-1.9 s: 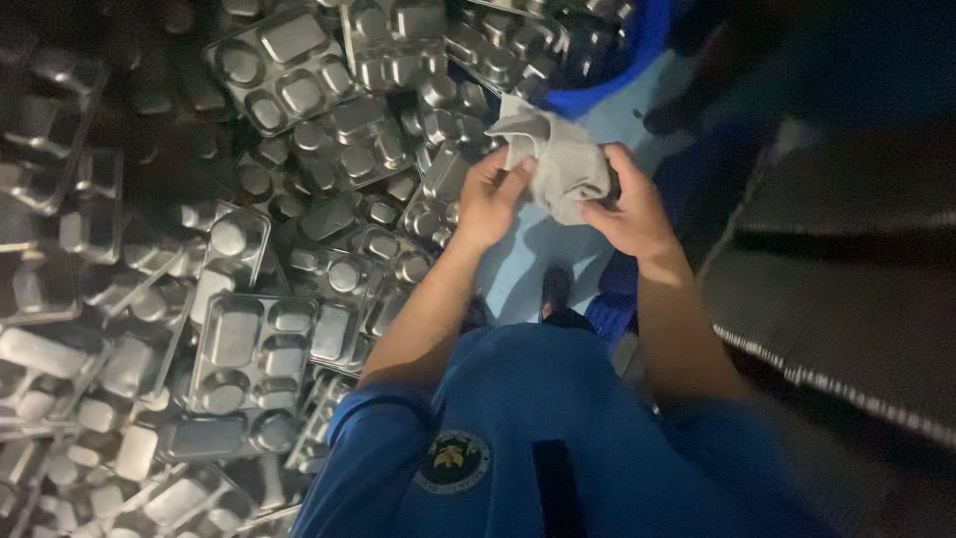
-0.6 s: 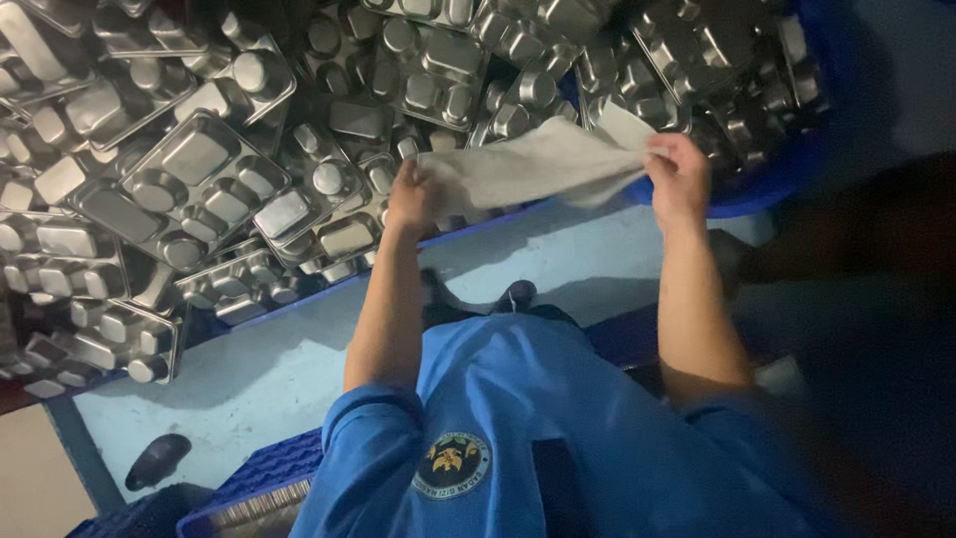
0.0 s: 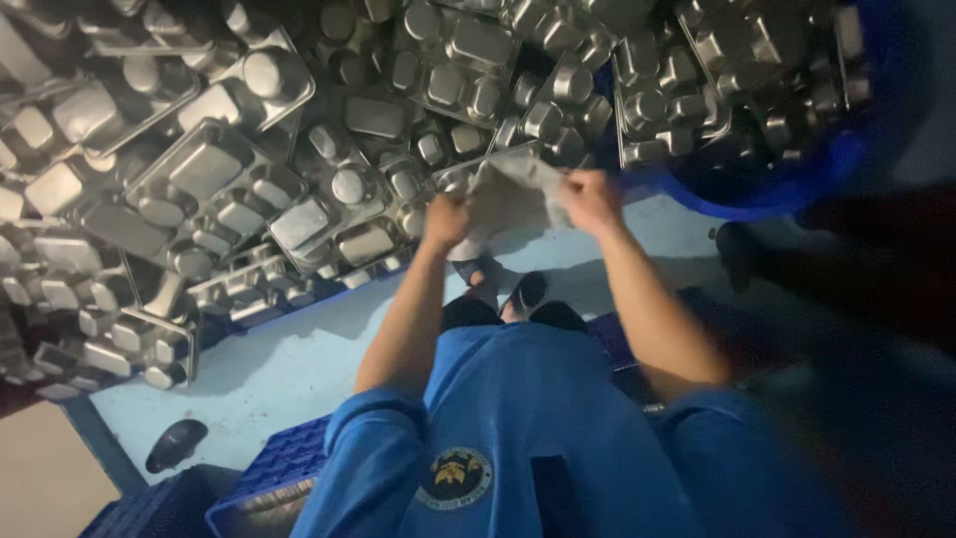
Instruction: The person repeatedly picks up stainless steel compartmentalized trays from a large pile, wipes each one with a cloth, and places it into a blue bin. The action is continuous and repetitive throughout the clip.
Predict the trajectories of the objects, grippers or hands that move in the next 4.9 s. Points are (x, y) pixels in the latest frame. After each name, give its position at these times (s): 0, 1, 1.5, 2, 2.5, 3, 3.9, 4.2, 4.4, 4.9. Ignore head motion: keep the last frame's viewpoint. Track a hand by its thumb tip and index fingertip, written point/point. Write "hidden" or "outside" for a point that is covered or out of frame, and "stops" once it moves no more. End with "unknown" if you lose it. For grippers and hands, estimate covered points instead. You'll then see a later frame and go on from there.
grey wiping cloth: (511, 202) (606, 96) (641, 73) outside (404, 235) (477, 168) (635, 117) (758, 26) (820, 44) (708, 88)
steel compartment tray: hidden outside outside (515, 17) (302, 108) (385, 145) (580, 180) (582, 172) (630, 232) (546, 130)
left hand: (476, 196)/(472, 194) outside (647, 36)/outside (439, 100)/(500, 55) (311, 239)/(303, 98) (349, 242)/(372, 170) (450, 283)/(443, 145) (463, 284)/(451, 149) (571, 302)/(572, 142) (416, 254)/(420, 155)
right hand: (556, 189)/(562, 197) (633, 93)/(614, 92) (669, 14)/(626, 22) (495, 85)/(492, 12) (401, 266)/(382, 202) (454, 225)/(431, 162) (615, 91)/(649, 5) outside (748, 236)/(717, 127) outside

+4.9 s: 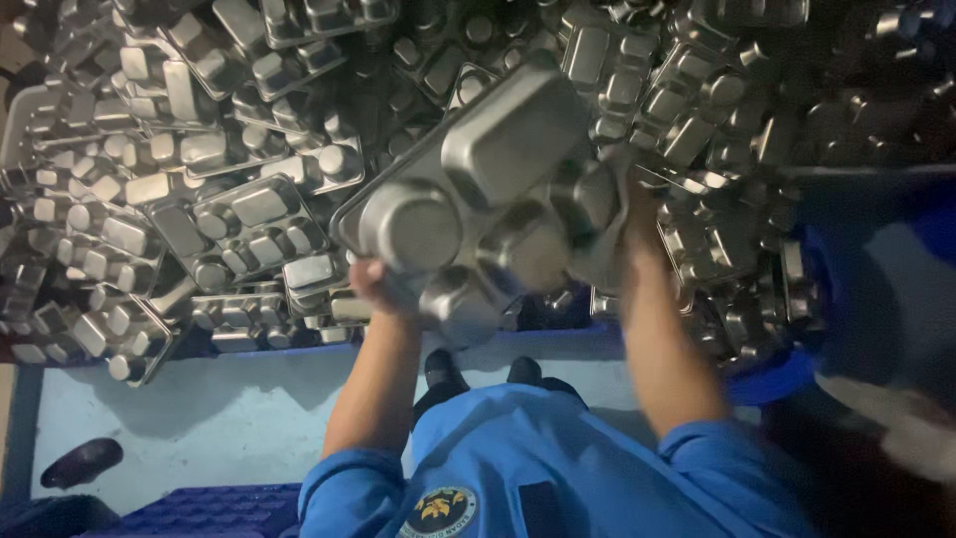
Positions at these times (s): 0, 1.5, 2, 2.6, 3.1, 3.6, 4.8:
grey wiping cloth: (609, 224) (427, 222) (426, 231) (449, 331) outside outside (326, 237)
steel compartment tray: (481, 202) (418, 181) (430, 245) (444, 283) outside outside hidden
left hand: (376, 259)/(408, 209) (332, 195)/(367, 180) (364, 251)/(400, 214) (356, 277)/(427, 246) (415, 452)/(467, 477) outside (310, 225)/(332, 219)
right hand: (645, 150)/(628, 129) (431, 223)/(461, 199) (389, 253)/(420, 232) (409, 331)/(421, 317) outside outside (313, 255)/(321, 236)

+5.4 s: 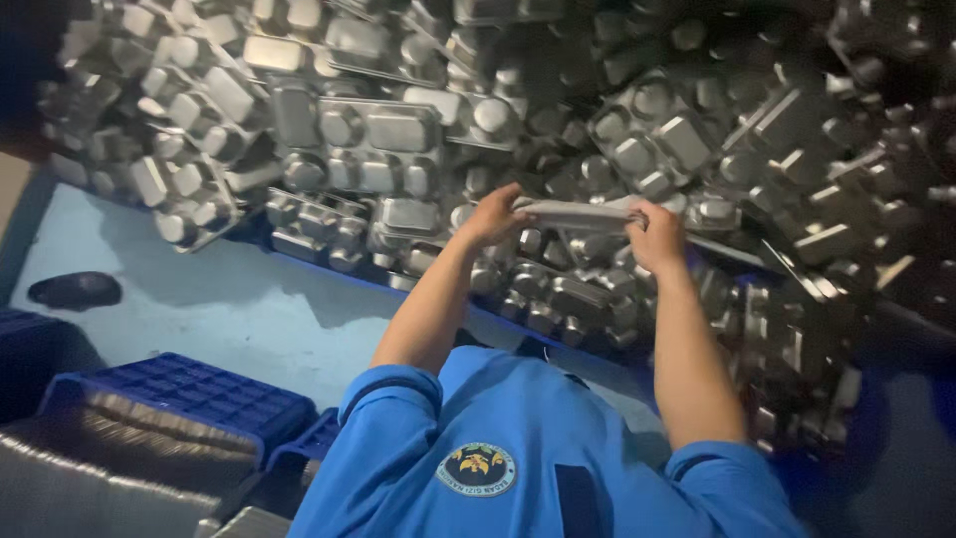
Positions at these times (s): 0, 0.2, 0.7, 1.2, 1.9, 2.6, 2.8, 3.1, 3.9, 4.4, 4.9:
grey wiping cloth: (580, 215) (609, 234) (617, 243) (619, 264) (667, 243) (678, 201) (689, 221) (684, 253) (739, 220) (731, 122) (594, 278)
steel compartment tray: (657, 131) (657, 131) (657, 131) (657, 131) (657, 131) (648, 152) (648, 174) (647, 203) (752, 176) (659, 214) (590, 135)
left hand: (528, 218)/(522, 200) (561, 228)/(556, 209) (550, 232)/(541, 232) (573, 254)/(562, 254) (633, 251)/(631, 225) (585, 256)/(579, 241) (586, 215)/(564, 194) (593, 215)/(572, 194) (688, 261)/(699, 184) (638, 197)/(647, 186) (498, 133)/(535, 137)
right hand: (629, 227)/(627, 213) (672, 248)/(669, 235) (686, 261)/(687, 252) (655, 259)/(659, 258) (687, 243)/(676, 240) (686, 189)/(672, 192) (690, 214)/(683, 214) (684, 243)/(682, 240) (746, 233)/(721, 207) (665, 204)/(694, 164) (602, 283)/(622, 243)

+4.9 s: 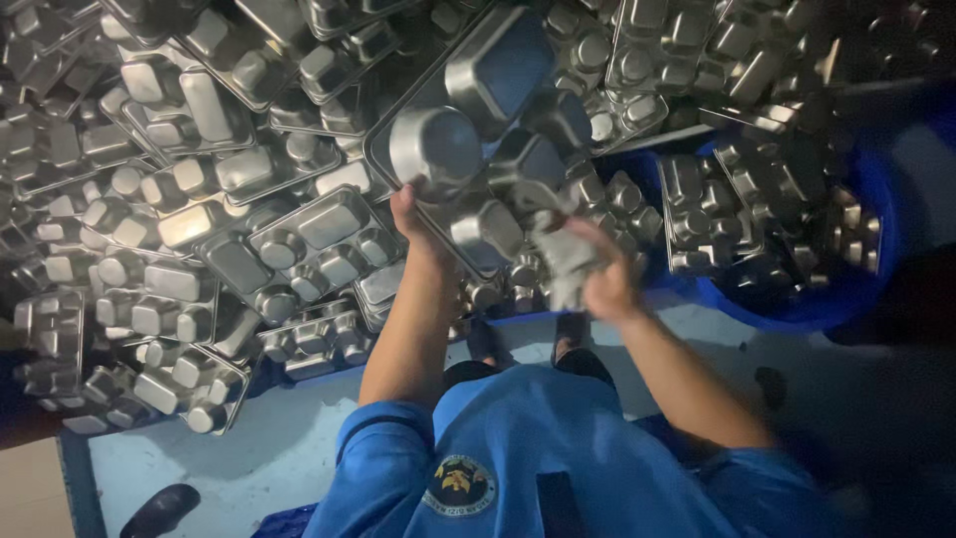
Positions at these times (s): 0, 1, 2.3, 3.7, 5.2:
grey wiping cloth: (565, 257) (641, 221) (851, 92) (793, 134) (611, 241)
steel compartment tray: (481, 142) (656, 174) (647, 144) (681, 214) (649, 164)
left hand: (404, 190)/(439, 168) (600, 272)/(597, 170) (528, 209)/(540, 168) (587, 243)/(582, 164) (574, 195)/(564, 150)
right hand: (575, 256)/(568, 213) (651, 289)/(658, 233) (766, 157)/(777, 141) (736, 183)/(827, 99) (603, 310)/(634, 188)

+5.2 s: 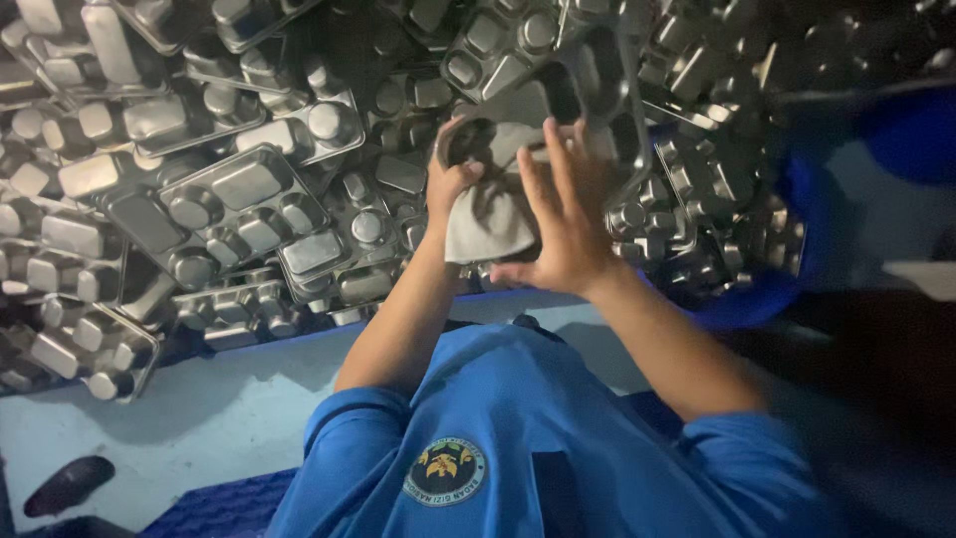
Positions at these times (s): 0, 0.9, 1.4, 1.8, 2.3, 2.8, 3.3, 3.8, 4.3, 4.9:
grey wiping cloth: (493, 206) (498, 249) (651, 126) (627, 168) (566, 370) outside outside outside outside (529, 313)
steel compartment tray: (545, 134) (535, 108) (544, 153) (576, 161) (569, 184) outside outside outside hidden hidden
left hand: (480, 163)/(477, 118) (477, 169)/(466, 108) (448, 175)/(470, 140) (494, 201)/(489, 139) (450, 151)/(482, 129) (592, 523)/(612, 528) outside outside (536, 451)/(548, 461) (522, 305)/(541, 306)
right hand: (483, 277)/(517, 152) (492, 276)/(497, 216) (616, 187)/(616, 164) (585, 209)/(639, 159) (583, 373)/(583, 352) outside outside outside outside (541, 355)/(560, 318)

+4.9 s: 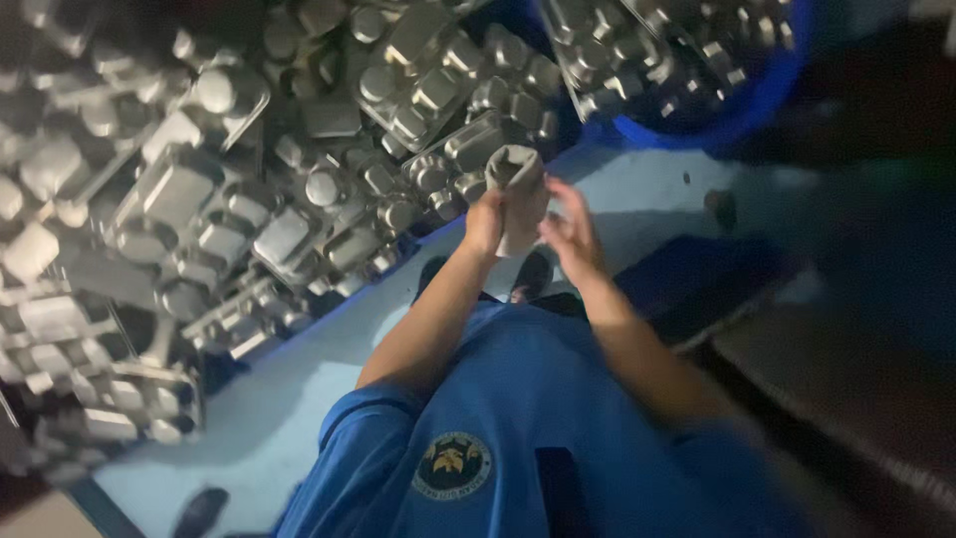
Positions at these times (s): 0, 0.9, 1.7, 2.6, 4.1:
grey wiping cloth: (517, 197) (486, 149) outside (481, 2) (456, 76)
steel compartment tray: hidden (421, 79) outside outside outside
left hand: (505, 192)/(526, 186) (373, 111)/(379, 115) (489, 51)/outside (459, 62)/outside (285, 113)/(283, 18)
right hand: (540, 229)/(546, 185) (496, 144)/(484, 144) outside/(483, 3) (472, 62)/outside (439, 89)/outside

